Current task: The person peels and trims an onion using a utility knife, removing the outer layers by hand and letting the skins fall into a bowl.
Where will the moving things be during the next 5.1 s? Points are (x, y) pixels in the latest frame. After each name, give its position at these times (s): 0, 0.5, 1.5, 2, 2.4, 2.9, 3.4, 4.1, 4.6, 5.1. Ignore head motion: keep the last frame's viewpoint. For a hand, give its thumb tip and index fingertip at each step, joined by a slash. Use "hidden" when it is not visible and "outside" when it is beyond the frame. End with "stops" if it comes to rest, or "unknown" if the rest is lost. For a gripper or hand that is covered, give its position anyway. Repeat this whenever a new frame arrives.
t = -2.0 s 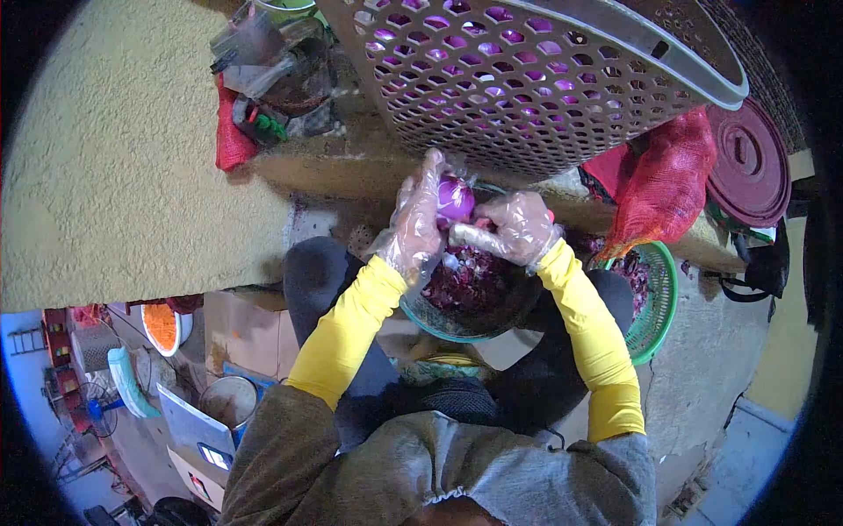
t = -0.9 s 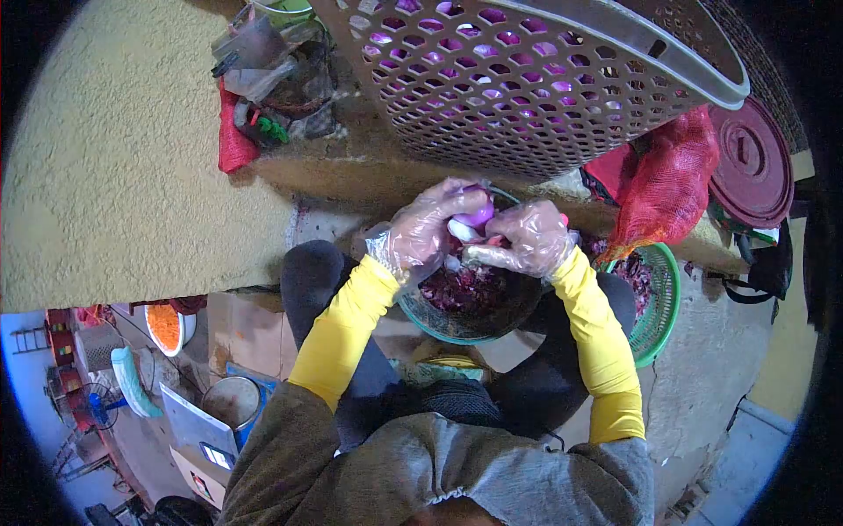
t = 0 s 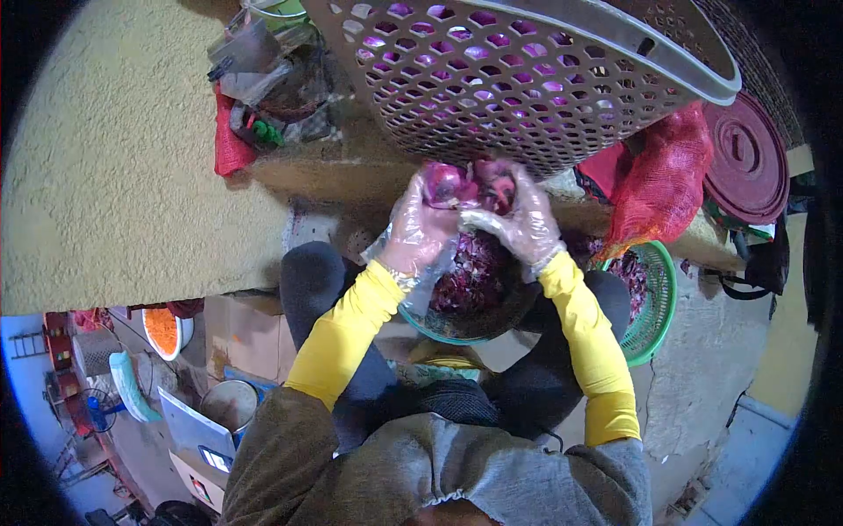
purple onion: (444, 184) (452, 193) (425, 184) (431, 186) (449, 190) (426, 177) (424, 182) (428, 191) (420, 200) (421, 189)
red-handled utility knife: (501, 195) (488, 196) (501, 237) (492, 211) (495, 211) (504, 224) (507, 240) (499, 223) (505, 228) (515, 204)
left hand: (424, 166)/(458, 168) (437, 181)/(458, 172) (431, 184)/(433, 172) (402, 166)/(424, 169) (443, 178)/(455, 178) (453, 192)/(407, 146) (454, 202)/(413, 154) (453, 220)/(419, 156) (440, 228)/(413, 165) (391, 177)/(429, 160)
right hand: (462, 215)/(488, 164) (453, 211)/(473, 177) (478, 215)/(478, 209) (459, 205)/(465, 184) (463, 207)/(459, 196) (478, 225)/(476, 224) (490, 208)/(477, 206) (474, 233)/(506, 229) (493, 225)/(490, 218) (478, 222)/(506, 203)

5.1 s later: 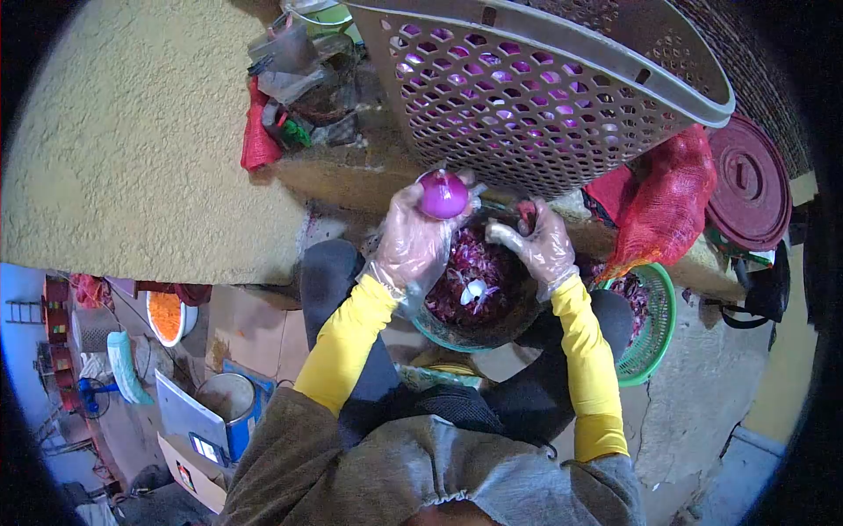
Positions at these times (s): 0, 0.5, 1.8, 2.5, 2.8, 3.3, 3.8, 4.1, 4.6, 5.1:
purple onion: (443, 195) (465, 215) (464, 221) (458, 209) (457, 203) (466, 198) (471, 198) (469, 190) stops
red-handled utility knife: (526, 217) (517, 231) (512, 232) (505, 226) (500, 223) (510, 217) (506, 216) (504, 213) (512, 212) (503, 217)
left hand: (417, 180)/(451, 169) (443, 178)/(474, 187) (470, 203)/(481, 203) (437, 170)/(466, 179) (428, 170)/(453, 178) (440, 169)/(472, 172) (454, 172)/(475, 173) (443, 172)/(456, 165) (454, 169)/(481, 168) (444, 170)/(466, 165)
right hand: (491, 231)/(517, 216) (473, 246)/(495, 204) (467, 255)/(489, 213) (463, 242)/(497, 223) (463, 233)/(495, 228) (475, 223)/(501, 220) (477, 228)/(503, 222) (474, 219)/(496, 219) (484, 212)/(503, 218) (477, 212)/(471, 220)

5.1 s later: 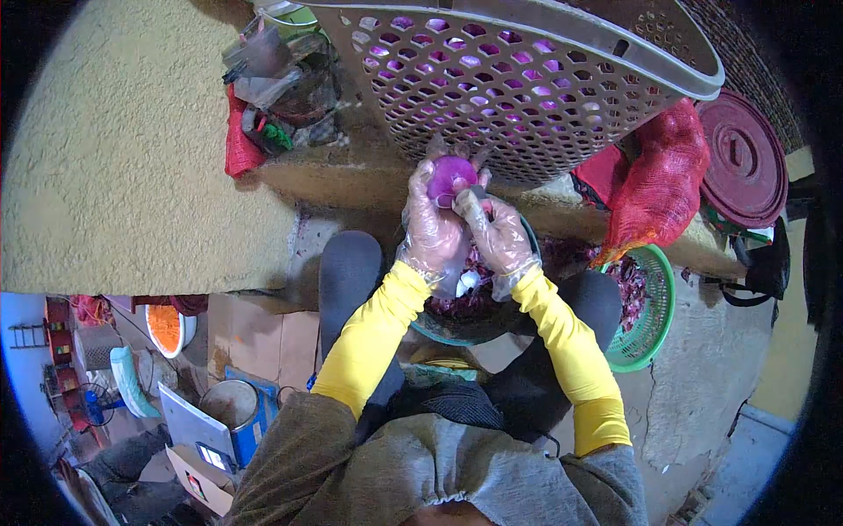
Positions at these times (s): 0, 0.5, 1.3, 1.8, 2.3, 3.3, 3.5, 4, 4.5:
purple onion: (452, 180) (447, 180) (456, 187) (457, 190) (456, 190) (430, 189) (428, 190) (431, 199) (438, 224)
red-handled utility knife: (487, 206) (493, 206) (494, 206) (495, 217) (493, 209) (520, 248) (516, 246) (489, 218) (495, 231)
left hand: (422, 163)/(445, 155) (421, 165)/(447, 154) (429, 165)/(460, 158) (432, 164)/(463, 160) (432, 167)/(462, 160) (410, 162)/(435, 167) (404, 165)/(423, 169) (420, 169)/(437, 177) (442, 196)/(453, 210)
right hand: (459, 203)/(455, 211) (459, 210)/(479, 209) (467, 204)/(475, 206) (463, 223)/(481, 224) (460, 222)/(482, 203) (468, 266)/(497, 256) (464, 269)/(494, 253) (463, 227)/(479, 214) (459, 258)/(490, 232)

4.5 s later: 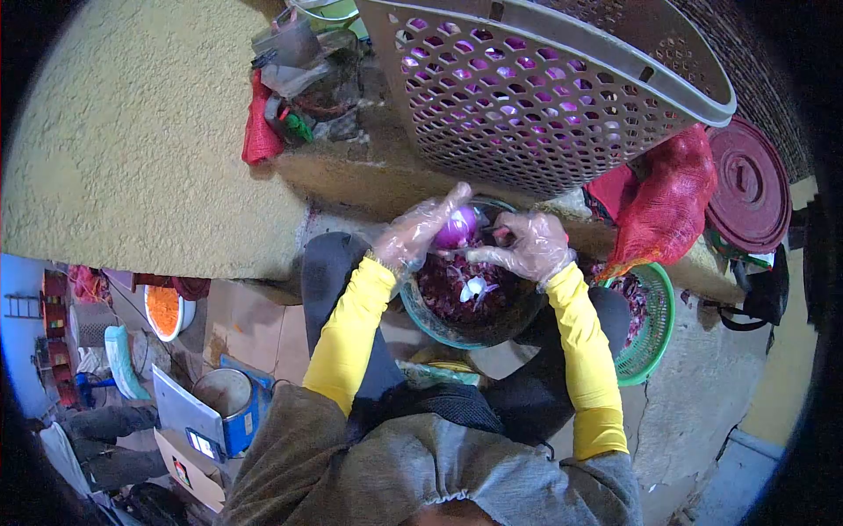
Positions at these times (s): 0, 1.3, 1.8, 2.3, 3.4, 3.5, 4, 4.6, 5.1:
purple onion: (456, 226) (454, 239) (453, 239) (449, 253) (464, 220) (464, 220) (451, 215) (450, 216) (441, 197)
red-handled utility knife: (511, 237) (505, 240) (503, 240) (500, 246) (495, 239) (495, 240) (525, 257) (526, 256) (504, 263)
left hand: (463, 199)/(470, 214) (449, 226)/(465, 217) (459, 226)/(470, 214) (456, 240)/(477, 221) (467, 206)/(473, 210) (467, 205)/(471, 212) (447, 194)/(455, 198) (450, 196)/(460, 198) (467, 232)/(433, 134)
right hand: (475, 260)/(505, 237) (464, 270)/(490, 243) (466, 271)/(492, 242) (459, 283)/(488, 252) (464, 248)/(483, 252) (465, 249)/(481, 255) (471, 267)/(493, 259) (481, 275)/(501, 257) (477, 270)/(483, 260)

